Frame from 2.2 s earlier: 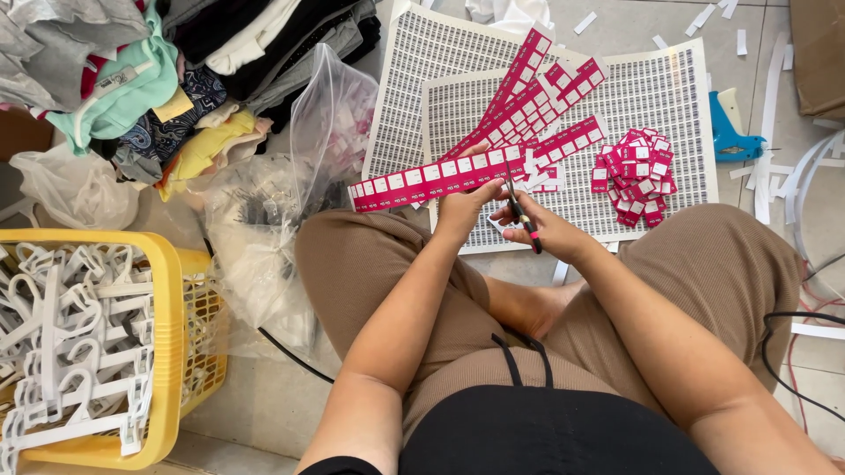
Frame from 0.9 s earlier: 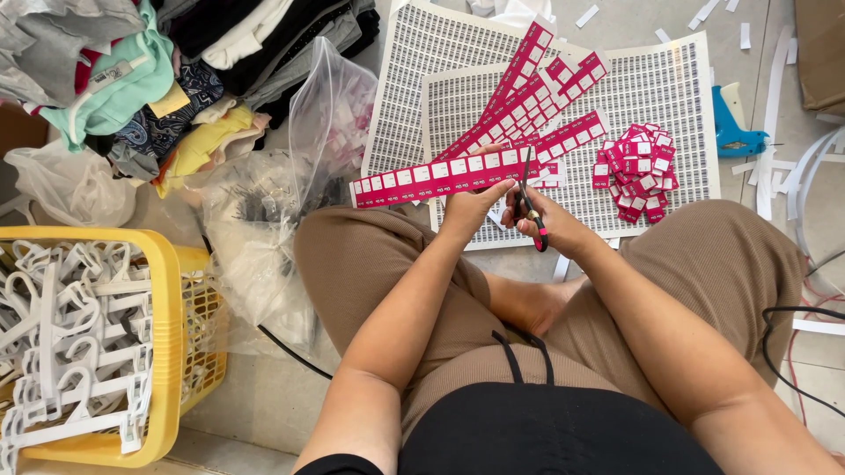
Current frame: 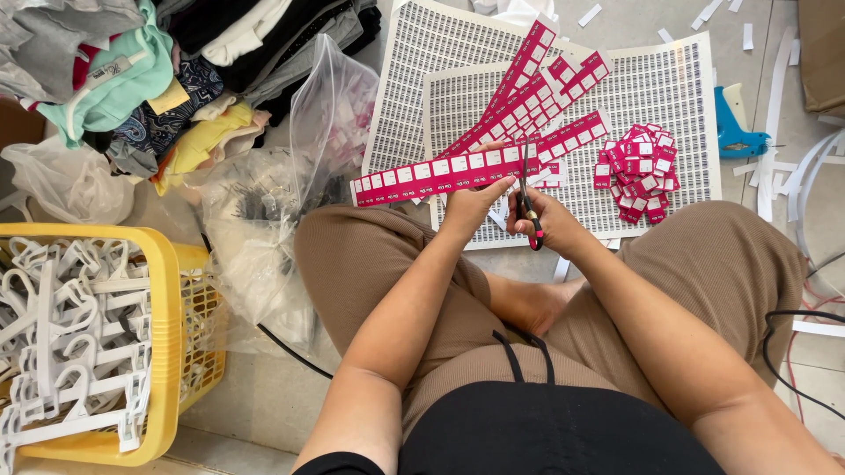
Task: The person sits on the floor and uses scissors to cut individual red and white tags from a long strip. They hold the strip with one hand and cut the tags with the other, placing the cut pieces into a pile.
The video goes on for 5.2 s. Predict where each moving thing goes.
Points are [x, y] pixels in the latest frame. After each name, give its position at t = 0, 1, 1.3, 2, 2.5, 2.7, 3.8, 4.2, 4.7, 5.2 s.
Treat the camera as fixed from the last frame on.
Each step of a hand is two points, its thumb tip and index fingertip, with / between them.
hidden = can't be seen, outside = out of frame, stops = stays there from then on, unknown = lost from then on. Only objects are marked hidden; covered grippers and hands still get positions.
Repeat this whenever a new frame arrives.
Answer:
left hand: [526, 172]/[502, 157] [530, 177]/[510, 162] [532, 177]/[514, 167] [534, 187]/[518, 184] [528, 188]/[516, 186] [536, 188]/[521, 182] [538, 193]/[520, 176] [537, 191]/[520, 173] [538, 193]/[520, 172] [525, 199]/[509, 179]

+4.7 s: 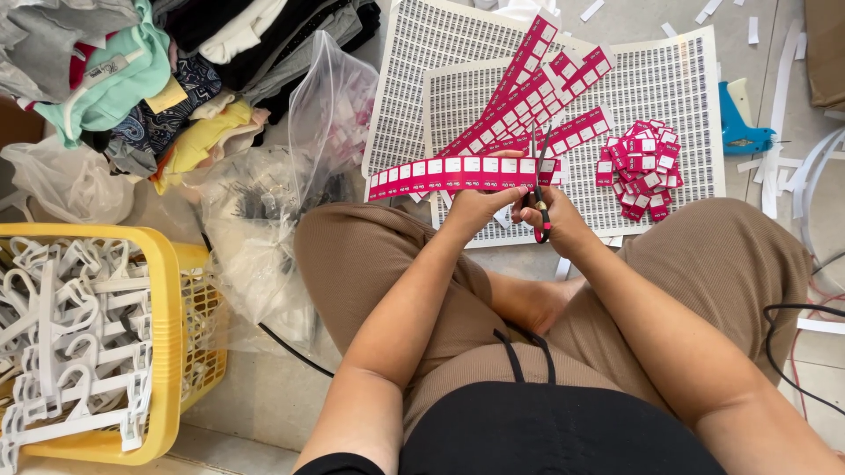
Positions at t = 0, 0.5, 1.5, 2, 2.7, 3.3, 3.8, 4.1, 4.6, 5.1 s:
scissors with black and pink handles: [537, 190] [535, 189] [545, 175] [548, 163] [646, 174] [550, 165] [556, 163] [549, 169] [525, 187] [538, 180]
long strip of red and white tags: [459, 173] [459, 175] [433, 162] [445, 166] [427, 164] [451, 174] [448, 176] [450, 172] [440, 199] [411, 182]
small red and white tag: hidden hidden [499, 153] [519, 168] hidden hidden hidden hidden hidden hidden
left hand: [538, 191]/[520, 170] [525, 197]/[509, 177] [464, 160]/[494, 134] [476, 163]/[516, 145] [477, 168]/[499, 152] [536, 176]/[526, 176] [524, 193]/[515, 156] [518, 174]/[498, 159] [511, 172]/[502, 151] [487, 164]/[454, 141]
right hand: [513, 215]/[521, 200] [509, 219]/[518, 204] [521, 195]/[527, 179] [518, 189]/[535, 166] [625, 153]/[651, 172] [520, 188]/[531, 169] [527, 183]/[540, 164] [522, 180]/[531, 165] [505, 207]/[510, 187] [519, 193]/[526, 174]

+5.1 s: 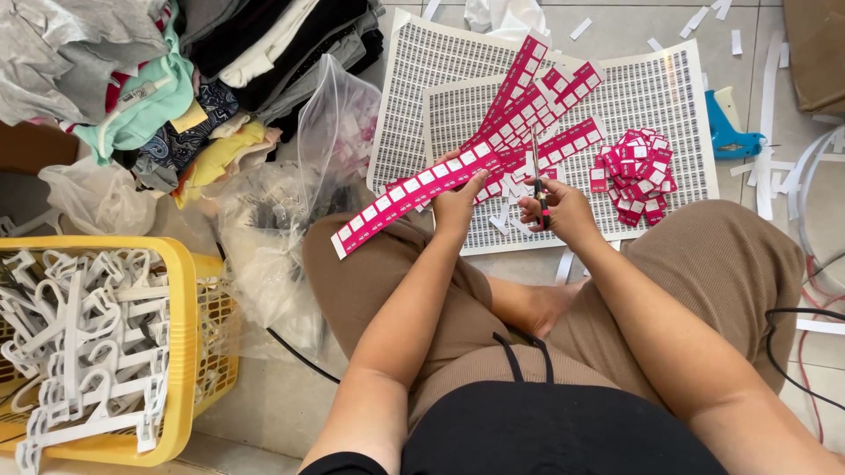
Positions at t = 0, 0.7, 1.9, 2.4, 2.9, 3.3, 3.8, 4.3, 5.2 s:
scissors with black and pink handles: [539, 187] [521, 198] stops
long strip of red and white tags: [416, 191] [422, 185] [435, 185] [436, 184] [437, 184] [438, 185] [439, 185] stops
left hand: [488, 172]/[456, 152] [501, 169]/[473, 150] [512, 168]/[496, 160] [516, 168]/[494, 156] [517, 168]/[494, 156] [518, 169]/[495, 158] [521, 170]/[497, 157] [519, 168]/[496, 156] [524, 177]/[503, 162]
right hand: [520, 200]/[527, 182] [506, 218]/[506, 195] [513, 216]/[508, 195] [514, 216]/[508, 196] [517, 217]/[509, 198] [515, 216]/[507, 198] [515, 220]/[508, 198] stops

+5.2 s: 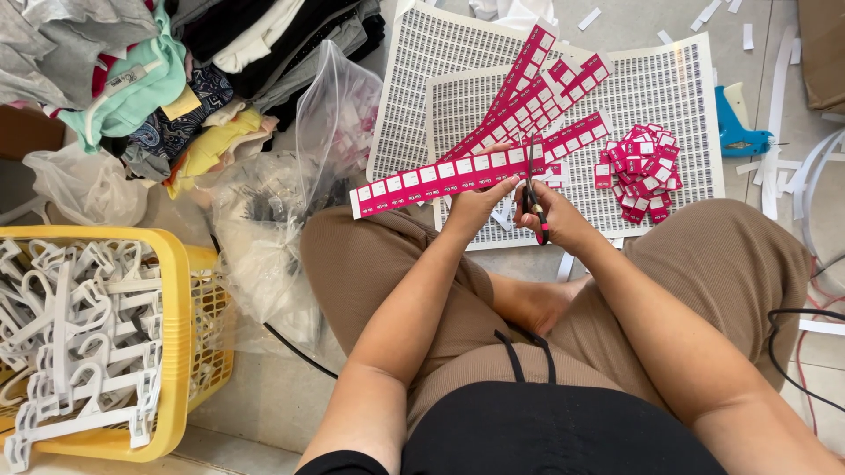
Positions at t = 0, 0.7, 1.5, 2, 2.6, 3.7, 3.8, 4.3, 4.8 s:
scissors with black and pink handles: [529, 191] [529, 191] [533, 191] [534, 191] [534, 190] [533, 188] [533, 186] [522, 188] [566, 164]
long strip of red and white tags: [446, 177] [446, 176] [450, 177] [453, 178] [454, 178] [451, 178] [451, 178] [431, 168] [438, 174]
small red and white tag: hidden hidden hidden hidden hidden hidden hidden [507, 170] [524, 178]
left hand: [529, 173]/[506, 156] [530, 169]/[505, 154] [534, 179]/[512, 161] [539, 180]/[515, 160] [537, 181]/[515, 162] [518, 163]/[508, 150] [518, 160]/[515, 152] [495, 155]/[516, 148] [492, 172]/[513, 163]
right hand: [515, 219]/[514, 196] [513, 219]/[517, 200] [514, 220]/[519, 195] [516, 213]/[522, 195] [516, 216]/[523, 196] [514, 211]/[518, 201] [514, 208]/[518, 200] [511, 203]/[511, 203] [533, 191]/[548, 167]

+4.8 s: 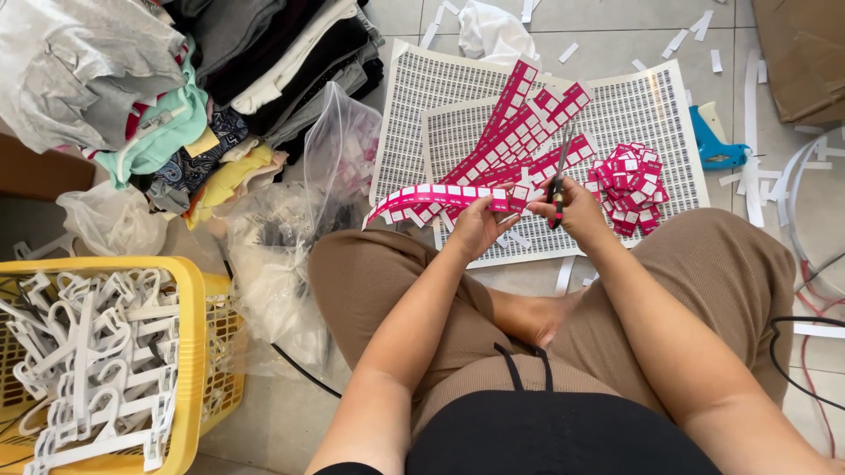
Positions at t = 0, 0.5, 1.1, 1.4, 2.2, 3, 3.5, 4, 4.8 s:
scissors with black and pink handles: [558, 182] [584, 182] [546, 183] [546, 190] [558, 187] [555, 189] [531, 201] [524, 210] [522, 211]
long strip of red and white tags: [440, 195] [457, 183] [442, 195] [453, 221] [459, 211] [467, 206] [446, 199] stops
small red and white tag: [520, 197] [557, 203] hidden hidden hidden hidden hidden hidden hidden
left hand: [490, 193]/[510, 183] [505, 204]/[520, 193] [514, 190]/[520, 194] [531, 211]/[524, 197] [517, 211]/[513, 180] [526, 217]/[513, 182] [510, 188]/[477, 170] [515, 185]/[495, 177] [517, 191]/[494, 180]
right hand: [529, 209]/[542, 186] [560, 194]/[570, 171] [519, 207]/[528, 189] [524, 206]/[529, 195] [532, 205]/[544, 190] [532, 211]/[543, 192] [514, 215]/[517, 201] [512, 230]/[509, 205] [513, 231]/[505, 208]

